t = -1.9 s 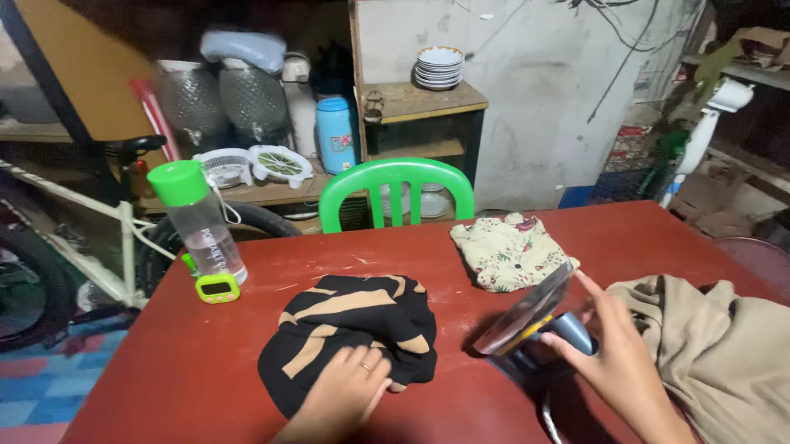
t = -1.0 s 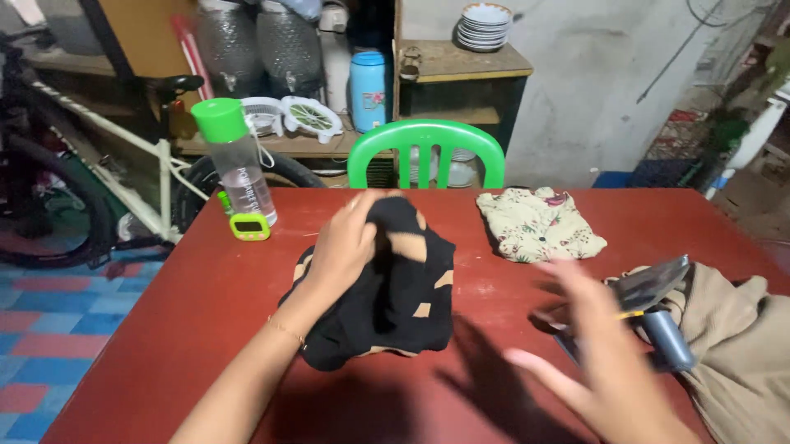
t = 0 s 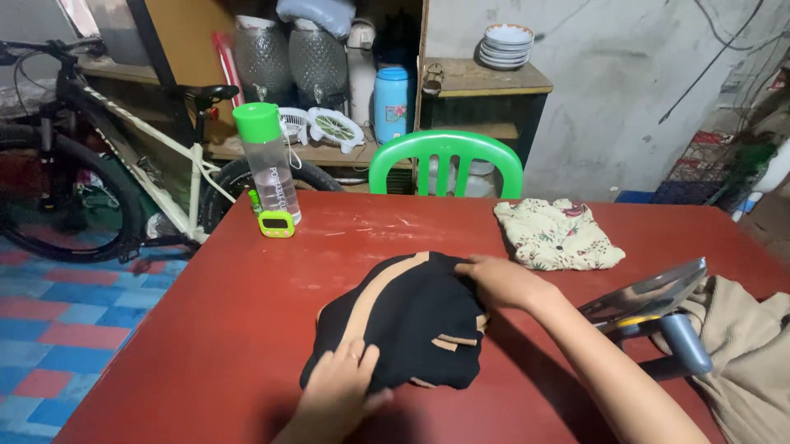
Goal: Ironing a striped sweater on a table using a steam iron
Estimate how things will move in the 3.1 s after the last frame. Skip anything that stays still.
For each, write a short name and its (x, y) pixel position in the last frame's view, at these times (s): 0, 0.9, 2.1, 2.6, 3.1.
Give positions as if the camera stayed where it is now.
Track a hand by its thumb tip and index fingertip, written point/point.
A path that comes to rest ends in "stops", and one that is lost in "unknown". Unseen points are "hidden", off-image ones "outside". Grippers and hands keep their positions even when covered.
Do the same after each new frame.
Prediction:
black and tan striped sweater: (397, 321) (421, 376) (445, 250) (417, 282) (399, 303)
left hand: (390, 397)/(369, 359) (435, 300)/(457, 301) (223, 141)/(245, 71) unknown
right hand: (482, 292)/(452, 274) (500, 440)/(482, 407) (640, 152)/(643, 107) unknown

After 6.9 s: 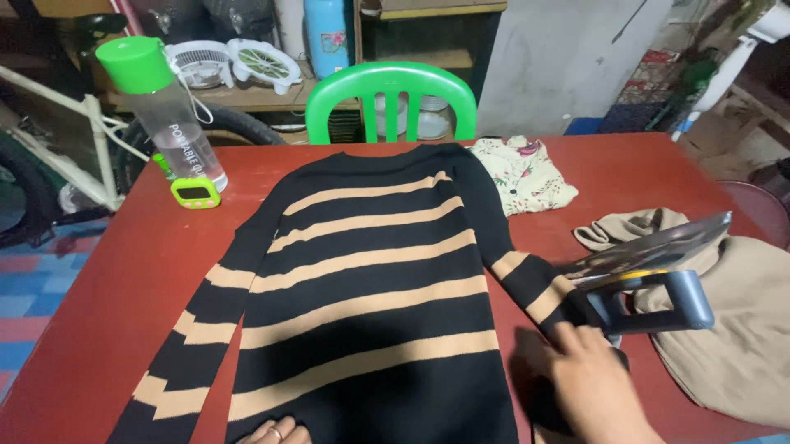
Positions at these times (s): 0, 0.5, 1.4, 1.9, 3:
black and tan striped sweater: (368, 290) (368, 290) (385, 294) (379, 288) (389, 271)
right hand: (555, 368)/(554, 358) (464, 343)/(467, 301) (638, 369)/(630, 324) (439, 159)/(439, 164) (522, 152)/(524, 143)

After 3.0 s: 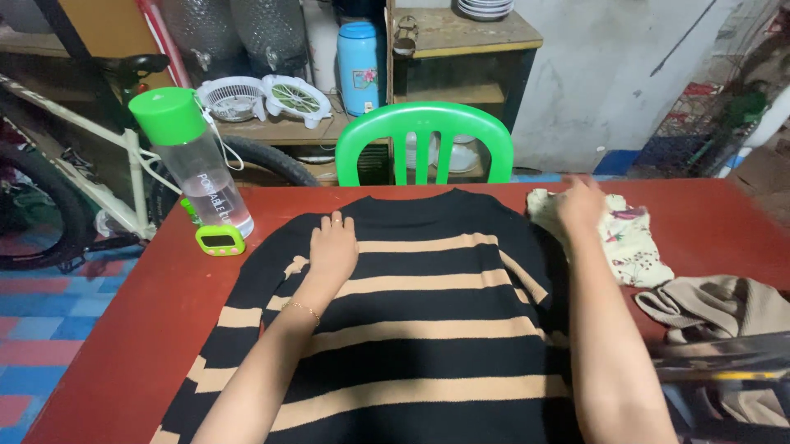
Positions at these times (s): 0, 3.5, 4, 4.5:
black and tan striped sweater: (413, 321) (407, 322) (394, 318) (422, 321)
blue-gray steam iron: (728, 388) hidden hidden outside
left hand: (355, 243)/(348, 227) (612, 281)/(614, 280) (560, 242)/(552, 244) (593, 203)/(590, 208)

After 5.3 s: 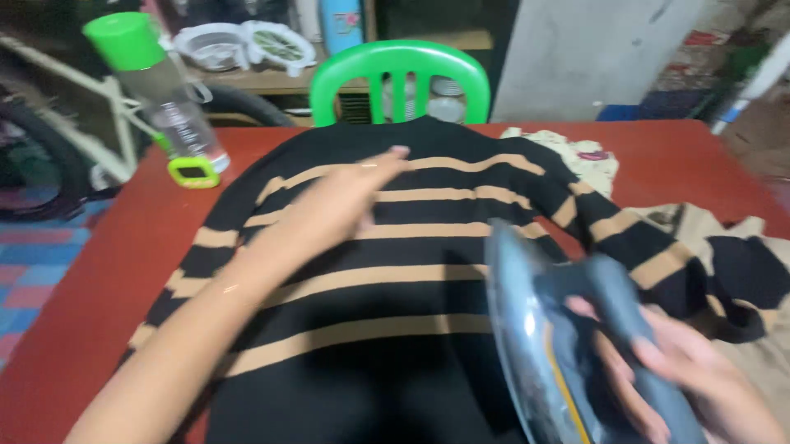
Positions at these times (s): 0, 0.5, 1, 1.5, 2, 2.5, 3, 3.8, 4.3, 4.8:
black and tan striped sweater: (383, 265) (387, 270) (386, 279) (386, 279) (386, 279) (386, 279) (390, 285) (385, 284) (385, 284) (391, 279)
blue-gray steam iron: (568, 345) (435, 280) (432, 274) (439, 279) (432, 274) (425, 271) (423, 275) (401, 298) (395, 286) (389, 304)
left hand: (378, 199)/(415, 171) (259, 223)/(230, 204) (368, 271)/(348, 236) (359, 295)/(350, 253) (285, 314)/(260, 319) (246, 405)/(225, 413) (228, 393)/(215, 375) (276, 289)/(263, 270) (305, 244)/(301, 222) (283, 236)/(300, 226)
right hand: (640, 359)/(581, 313) (416, 250)/(430, 261) (407, 247)/(431, 222) (431, 275)/(429, 240) (399, 260)/(427, 236) (388, 263)/(428, 246) (389, 259)/(429, 245) (371, 296)/(402, 268) (368, 281)/(403, 255) (371, 308)/(398, 272)

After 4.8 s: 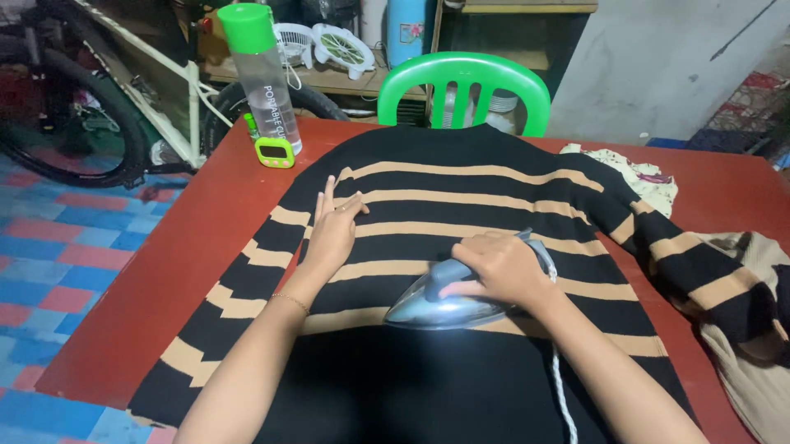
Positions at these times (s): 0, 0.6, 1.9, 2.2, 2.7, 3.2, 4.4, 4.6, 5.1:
black and tan striped sweater: (457, 271) (448, 269) (446, 275) (451, 277) (449, 279) (443, 280) (439, 270) (448, 274) (444, 266)
blue-gray steam iron: (454, 294) (454, 291) (437, 270) (424, 288) (396, 299) (374, 298) (503, 264) (500, 280) (509, 284)
left hand: (350, 222)/(366, 215) (333, 219)/(329, 204) (313, 247)/(314, 210) (315, 247)/(317, 212) (309, 243)/(313, 214) (307, 245)/(313, 215) (308, 226)/(308, 207) (315, 219)/(314, 208) (308, 209)/(301, 197)
right hand: (438, 294)/(464, 265) (437, 287)/(464, 260) (407, 257)/(434, 241) (397, 282)/(422, 261) (366, 290)/(394, 266) (340, 296)/(369, 270) (468, 240)/(502, 229) (476, 270)/(499, 245) (489, 275)/(504, 252)

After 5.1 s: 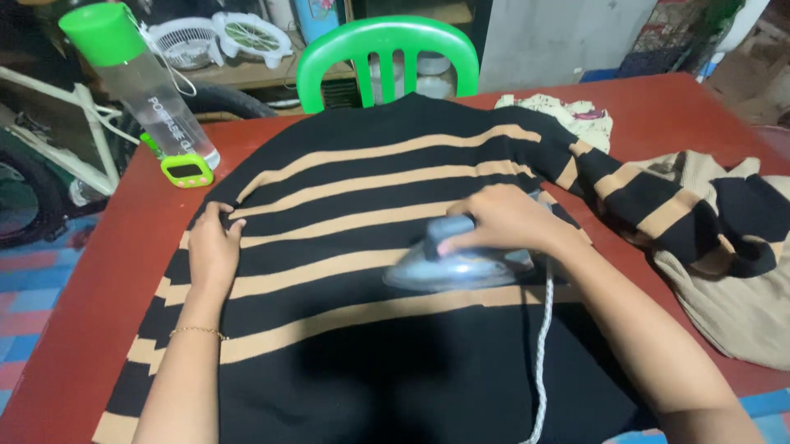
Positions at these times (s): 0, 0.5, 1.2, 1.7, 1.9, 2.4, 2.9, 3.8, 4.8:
black and tan striped sweater: (395, 253) (395, 253) (393, 258) (397, 256) (402, 255) (401, 260) (403, 263) (398, 259) (412, 259)
blue-gray steam iron: (463, 257) (492, 226) (466, 308) (444, 287) (420, 341) (477, 228) (373, 269) (348, 262) (343, 291)
left hand: (240, 223)/(229, 213) (254, 258)/(236, 215) (241, 257)/(244, 224) (245, 259)/(246, 226) (245, 262)/(249, 228) (252, 241)/(240, 212) (258, 285)/(258, 216) (247, 259)/(251, 230) (244, 259)/(251, 234)
right hand: (441, 253)/(453, 224) (455, 201)/(485, 185) (469, 312)/(471, 290) (435, 290)/(437, 259) (413, 350)/(401, 314) (446, 213)/(468, 188) (347, 266)/(364, 233) (309, 259)/(332, 228) (296, 295)/(325, 258)

